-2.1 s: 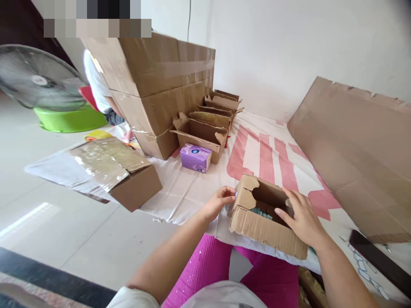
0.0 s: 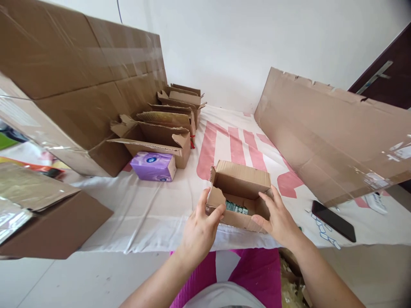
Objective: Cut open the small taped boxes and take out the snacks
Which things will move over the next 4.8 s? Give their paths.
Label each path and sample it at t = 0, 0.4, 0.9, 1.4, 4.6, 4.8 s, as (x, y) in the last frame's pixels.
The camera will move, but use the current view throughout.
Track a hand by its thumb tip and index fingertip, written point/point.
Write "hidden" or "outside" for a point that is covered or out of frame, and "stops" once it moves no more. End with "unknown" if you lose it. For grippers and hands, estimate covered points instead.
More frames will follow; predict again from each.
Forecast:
small brown cardboard box: (240, 198) (241, 201) (240, 205) (152, 199) hidden (167, 141)
green and white drink carton: (236, 208) (236, 208) (231, 207) (272, 201) (228, 190) (228, 190)
left hand: (215, 214)/(224, 207) (210, 218)/(222, 206) (213, 217)/(221, 207) (128, 223)/(136, 208) unknown
right hand: (253, 215)/(259, 193) (243, 209)/(238, 200) (233, 212)/(228, 203) (277, 206)/(272, 185) (232, 194)/(234, 185) (232, 194)/(234, 185)

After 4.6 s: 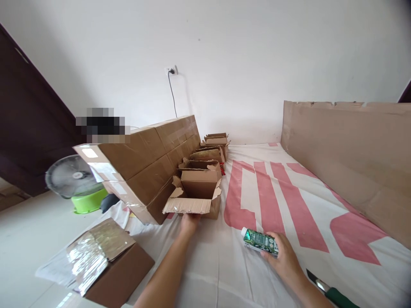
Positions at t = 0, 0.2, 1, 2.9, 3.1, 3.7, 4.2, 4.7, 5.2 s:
green and white drink carton: (260, 241) (260, 241) (259, 255) (200, 215) stops
small taped cardboard box: (109, 264) (109, 264) (109, 264) (168, 274) (225, 283) (272, 288) (273, 290) (271, 298) (270, 296)
green utility knife: (335, 295) (335, 295) (335, 295) (335, 295) (335, 295) (349, 306) (356, 265) (234, 267) (240, 265)
right hand: (264, 248)/(266, 234) (264, 249)/(266, 234) (258, 271)/(258, 247) outside/(242, 265) outside/(262, 259) (340, 301)/(337, 283) (357, 269)/(348, 241) (256, 265)/(230, 255) (257, 269)/(232, 261)

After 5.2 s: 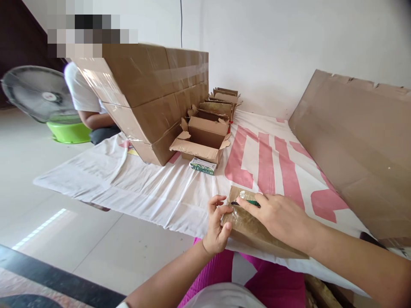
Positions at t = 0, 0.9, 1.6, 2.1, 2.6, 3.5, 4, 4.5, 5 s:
green utility knife: (249, 203) (291, 220) (310, 221) hidden hidden hidden (319, 247) stops
small white and blue sticker: hidden hidden hidden hidden hidden (226, 206) (224, 207) (262, 246) outside
left hand: (229, 224)/(233, 212) (228, 223)/(227, 203) (228, 222)/(230, 207) (232, 234)/(232, 229) (219, 238)/(233, 232) (231, 209)/(227, 205) (230, 207)/(221, 207) (253, 304)/outside (274, 263)/(285, 264)
right hand: (262, 207)/(240, 200) (321, 230)/(278, 214) (316, 225)/(304, 209) (298, 232)/(297, 222) (279, 254)/(288, 236) (279, 251)/(287, 240) (279, 251)/(287, 239) outside/(292, 287) outside

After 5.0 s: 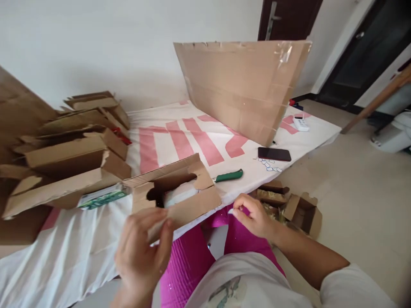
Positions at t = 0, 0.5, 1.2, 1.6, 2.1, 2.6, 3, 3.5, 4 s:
small taped cardboard box: (172, 195) (172, 194) (171, 201) (149, 202) (170, 202) (173, 202) (167, 198) (170, 200) (175, 197)
pink wet wipes pack: (180, 194) (180, 194) (180, 194) (180, 194) (180, 194) (180, 194) (180, 194) (180, 194) (170, 202)
small white and blue sticker: (231, 211) (281, 166) hidden hidden hidden hidden hidden hidden hidden
left hand: (171, 221)/(170, 215) (188, 208)/(184, 198) (176, 218)/(177, 214) (129, 230)/(128, 227) (158, 223)/(147, 209) (158, 230)/(139, 216) (152, 234)/(138, 223) (149, 238)/(139, 224) (148, 234)/(140, 223)
right hand: (234, 210)/(235, 214) (279, 166)/(281, 169) (216, 182)/(216, 186) (209, 195)/(210, 198) (211, 194)/(210, 197) (212, 178)/(212, 176) (181, 203)/(190, 197) (195, 178)/(187, 167) (185, 200)/(179, 190)

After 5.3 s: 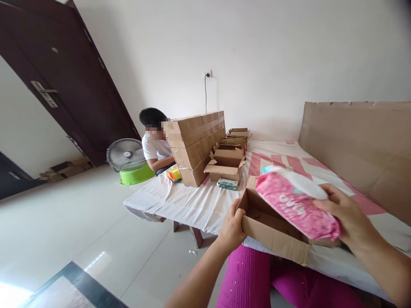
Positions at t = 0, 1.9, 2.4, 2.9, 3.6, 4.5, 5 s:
small taped cardboard box: (273, 224) hidden (235, 201) (231, 190) (225, 185) (223, 185) (224, 179)
pink wet wipes pack: (297, 204) (292, 235) stops
right hand: (313, 199)/(312, 192) (314, 229)/(310, 222) stops

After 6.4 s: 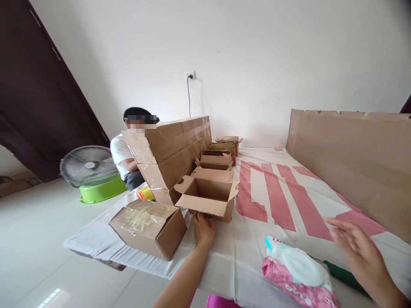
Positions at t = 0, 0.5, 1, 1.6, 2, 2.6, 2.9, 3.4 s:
small brown cardboard box: (215, 161) (213, 161) (223, 164) (228, 159) stops
small taped cardboard box: (209, 195) (209, 194) (216, 197) (210, 189) (212, 178) (215, 181) stops
pink wet wipes pack: (299, 275) (299, 275) (299, 275) (299, 275) (299, 275) (286, 266) (282, 262) (278, 177)
left hand: (210, 218)/(204, 212) (212, 226)/(202, 216) (224, 234)/(215, 222) (224, 218)/(210, 206) (227, 199)/(214, 194) (271, 257)/(264, 236) (271, 259)/(267, 241) (283, 181)/(269, 168)
right hand: (326, 230)/(323, 221) (210, 162)/(214, 153) (219, 166)/(223, 158) (249, 179)/(247, 176) (305, 246)/(300, 235) (330, 271)/(322, 261) (332, 304)/(332, 287) (306, 191)/(308, 180)

